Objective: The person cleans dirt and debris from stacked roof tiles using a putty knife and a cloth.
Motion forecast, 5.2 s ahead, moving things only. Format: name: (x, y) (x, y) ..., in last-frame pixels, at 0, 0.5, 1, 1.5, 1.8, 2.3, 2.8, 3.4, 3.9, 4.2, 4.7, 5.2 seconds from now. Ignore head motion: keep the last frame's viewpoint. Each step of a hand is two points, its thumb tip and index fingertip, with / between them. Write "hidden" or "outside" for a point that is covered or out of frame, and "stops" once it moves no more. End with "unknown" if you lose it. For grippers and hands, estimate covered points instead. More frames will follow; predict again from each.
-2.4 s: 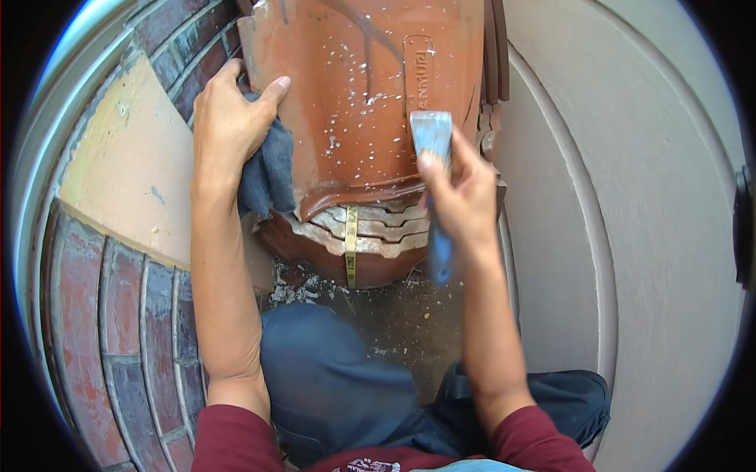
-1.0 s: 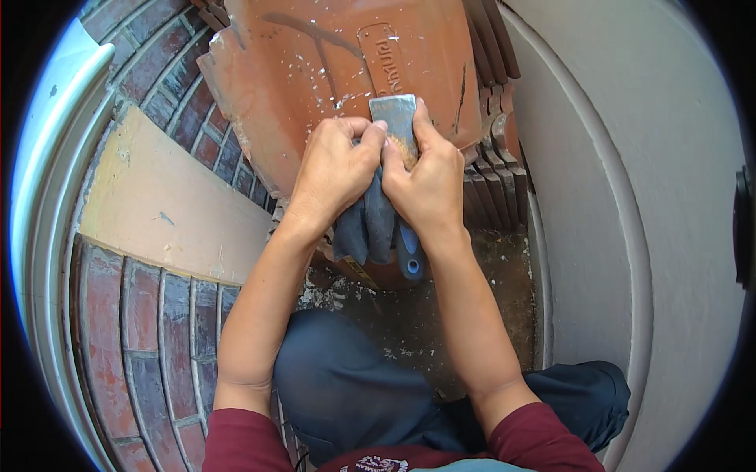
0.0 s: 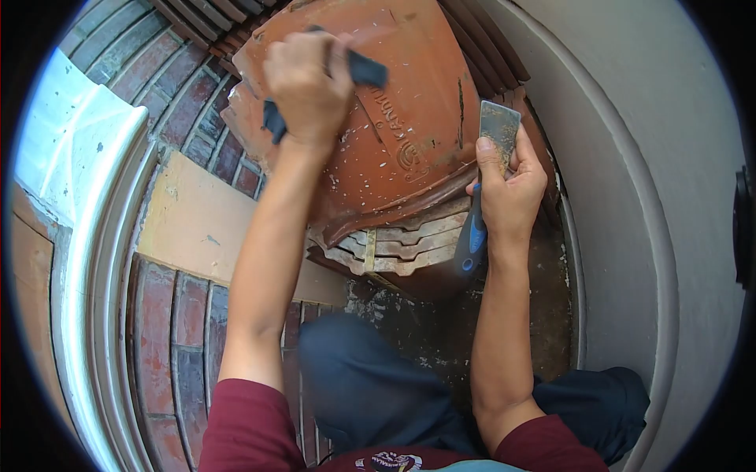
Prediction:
putty knife with blue-grey handle: (484, 189) (508, 185) (533, 175) (521, 175) (541, 175) (542, 179) (504, 177) (469, 186) (458, 194) (457, 196) (451, 186) (431, 195)
dark grey cloth: (343, 73) (298, 63) (366, 36) outside (412, 133) (402, 164) (339, 208) (356, 218) stops
left hand: (349, 41)/(336, 45) outside outside outside (495, 138)/(495, 136) (472, 182)/(475, 176) (345, 204)/(338, 198) (376, 219)/(348, 212) (384, 225)/(354, 216) (384, 225)/(352, 218) (381, 224)/(356, 216) (366, 214)/(354, 211)
right hand: (484, 138)/(497, 119) (518, 136)/(526, 118) (543, 134)/(551, 114) (534, 141)/(549, 122) (553, 138)/(565, 120) (553, 146)/(561, 125) (491, 178)/(504, 176) (457, 197)/(470, 186) (447, 204)/(455, 189) (444, 204)/(453, 190) (437, 201)/(453, 185) (424, 203)/(432, 189)

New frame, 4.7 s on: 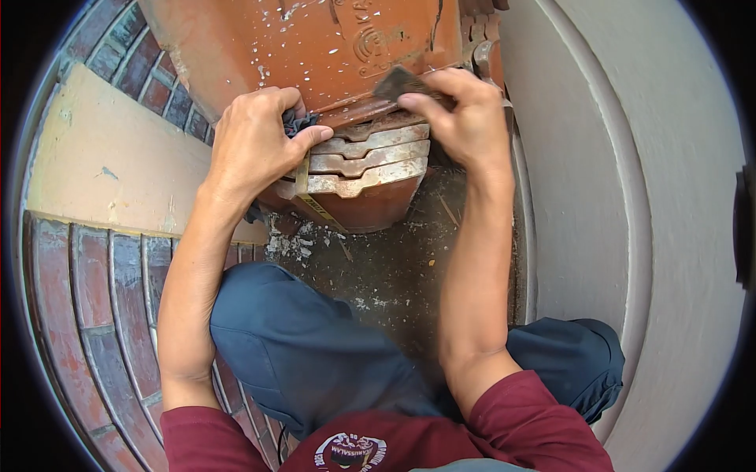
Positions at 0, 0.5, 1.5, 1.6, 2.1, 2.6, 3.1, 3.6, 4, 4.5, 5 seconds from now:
putty knife with blue-grey handle: (416, 90) (393, 95) (358, 83) (373, 100) (380, 122) (335, 128) (338, 119) (347, 123) (334, 118) (361, 111) (330, 119)
dark grey cloth: (298, 122) (292, 118) (298, 124) (299, 125) (300, 124) (300, 128) (301, 128) (302, 128) (303, 126) (282, 123) (244, 98)
left hand: (320, 131)/(288, 121) (302, 117)/(286, 116) (297, 138)/(285, 124) (298, 138)/(285, 124) (299, 136)/(286, 123) (301, 137)/(286, 124) (298, 134)/(283, 122) (303, 132)/(285, 122) (302, 131)/(287, 119) (279, 125)/(268, 103) (250, 89)/(236, 72)
right hand: (398, 105)/(418, 90) (382, 104)/(394, 89) (373, 85)/(360, 64) (385, 104)/(382, 85) (395, 129)/(406, 122) (350, 135)/(361, 126) (345, 131)/(361, 118) (351, 132)/(365, 125) (340, 127)/(359, 117) (359, 122)/(372, 101) (353, 125)/(359, 113)

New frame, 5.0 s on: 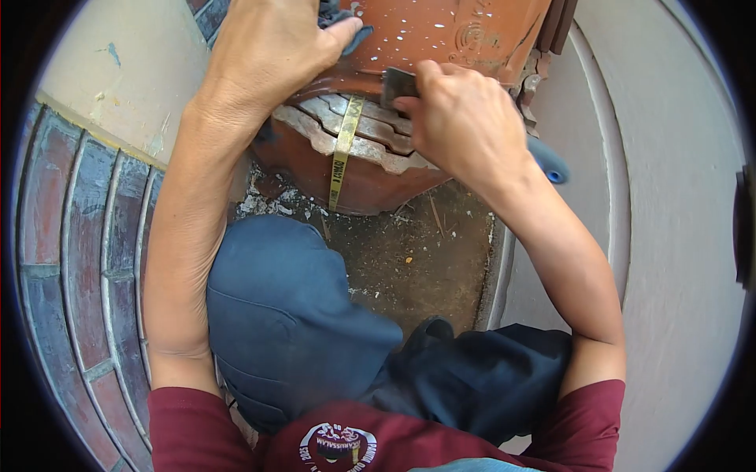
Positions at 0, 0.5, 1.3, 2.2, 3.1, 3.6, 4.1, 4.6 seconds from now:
putty knife with blue-grey handle: (404, 87) (403, 66) (415, 77) (427, 74) (447, 84) (438, 88) (437, 83) (448, 80)
dark grey cloth: (339, 24) (321, 16) (306, 24) (306, 25) (310, 28) (312, 30) (311, 33) (312, 27)
left hand: (350, 18)/outside outside outside outside unknown
right hand: (427, 102)/(436, 94) (407, 75)/(431, 72) (416, 86)/(439, 82) (432, 81)/(452, 76) (449, 91)/(471, 96) (444, 95)/(465, 97) (439, 92)/(459, 93) (446, 84)/(468, 81)

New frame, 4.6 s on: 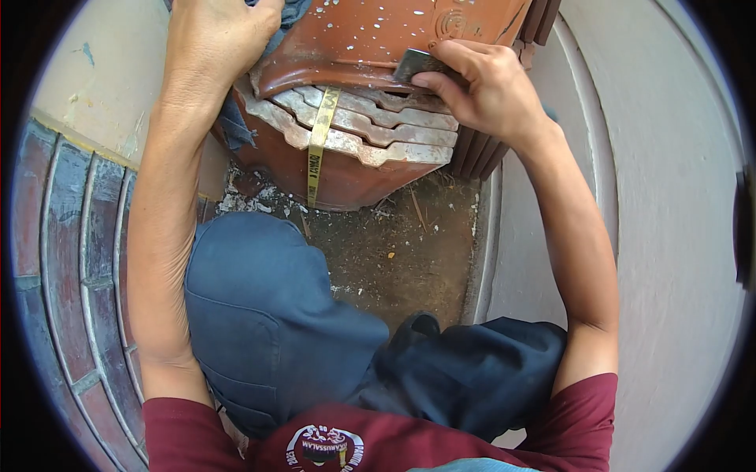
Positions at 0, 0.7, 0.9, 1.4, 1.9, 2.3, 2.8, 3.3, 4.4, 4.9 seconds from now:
putty knife with blue-grey handle: (428, 68) (426, 67) (438, 54) (471, 12) (464, 9) (455, 27) (386, 36) outside (404, 7) (570, 39)
dark grey cloth: (287, 18) (288, 16) (285, 8) (289, 7) (287, 8) (286, 7) (284, 5) (285, 3) outside (466, 31)
left hand: outside outside outside outside outside outside outside outside outside (443, 58)/(453, 51)
right hand: (425, 73)/(449, 69) (423, 77)/(452, 77) (433, 63)/(465, 67) (448, 14)/(479, 19) (447, 18)/(472, 17) (440, 38)/(471, 40) (384, 46)/(412, 46) outside (390, 15)/(423, 14) outside/(557, 21)

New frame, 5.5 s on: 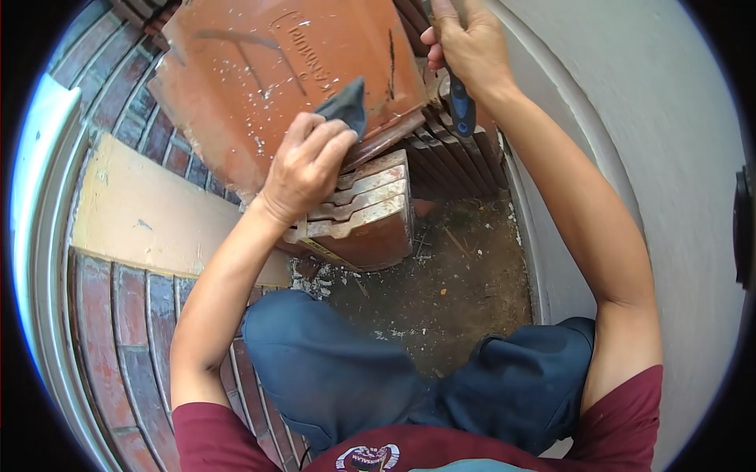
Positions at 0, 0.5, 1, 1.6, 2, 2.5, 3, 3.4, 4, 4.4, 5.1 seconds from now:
putty knife with blue-grey handle: (456, 73) (462, 99) (471, 109) (466, 111) (475, 113) (474, 115) (388, 141) (392, 165) (376, 166) (365, 170) (366, 164)
dark grey cloth: (343, 109) (381, 112) (390, 106) (408, 100) (373, 126) (311, 176) (278, 213) (254, 185) stops
left hand: (338, 144)/(355, 134) (374, 150)/(388, 141) (385, 150)/(403, 136) (406, 144)/(422, 134) (368, 168)/(376, 161) (317, 184)/(320, 171) (288, 194)/(284, 184) (248, 168)/(238, 152) (238, 162)/(218, 148) (235, 161)/(224, 148) (232, 163)/(225, 147)
right hand: outside/(430, 6) (459, 36)/(462, 35) (463, 44)/(469, 40) (459, 42)/(464, 40) (471, 42)/(474, 39) (454, 41)/(448, 41) (374, 156)/(359, 117) (376, 190)/(371, 145) (356, 185)/(380, 163) (351, 188)/(379, 172) (350, 184)/(382, 165)

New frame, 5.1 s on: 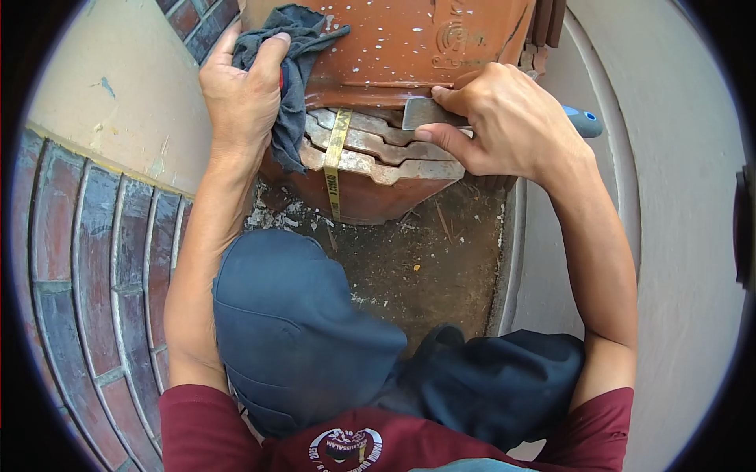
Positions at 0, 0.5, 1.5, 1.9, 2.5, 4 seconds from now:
putty knife with blue-grey handle: (461, 116) (460, 122) (431, 123) (415, 121) (470, 86) (488, 82)
left hand: (281, 33)/(274, 13) (281, 35)/(263, 16) (281, 37)/(257, 20) (262, 42)/(265, 19) (261, 35)/(269, 11) (261, 37)/(264, 16)
right hand: (433, 127)/(475, 126) (441, 133)/(439, 89) (407, 129)/(432, 99) (389, 113)/(400, 85) (450, 100)/(437, 47) (461, 88)/(463, 45)

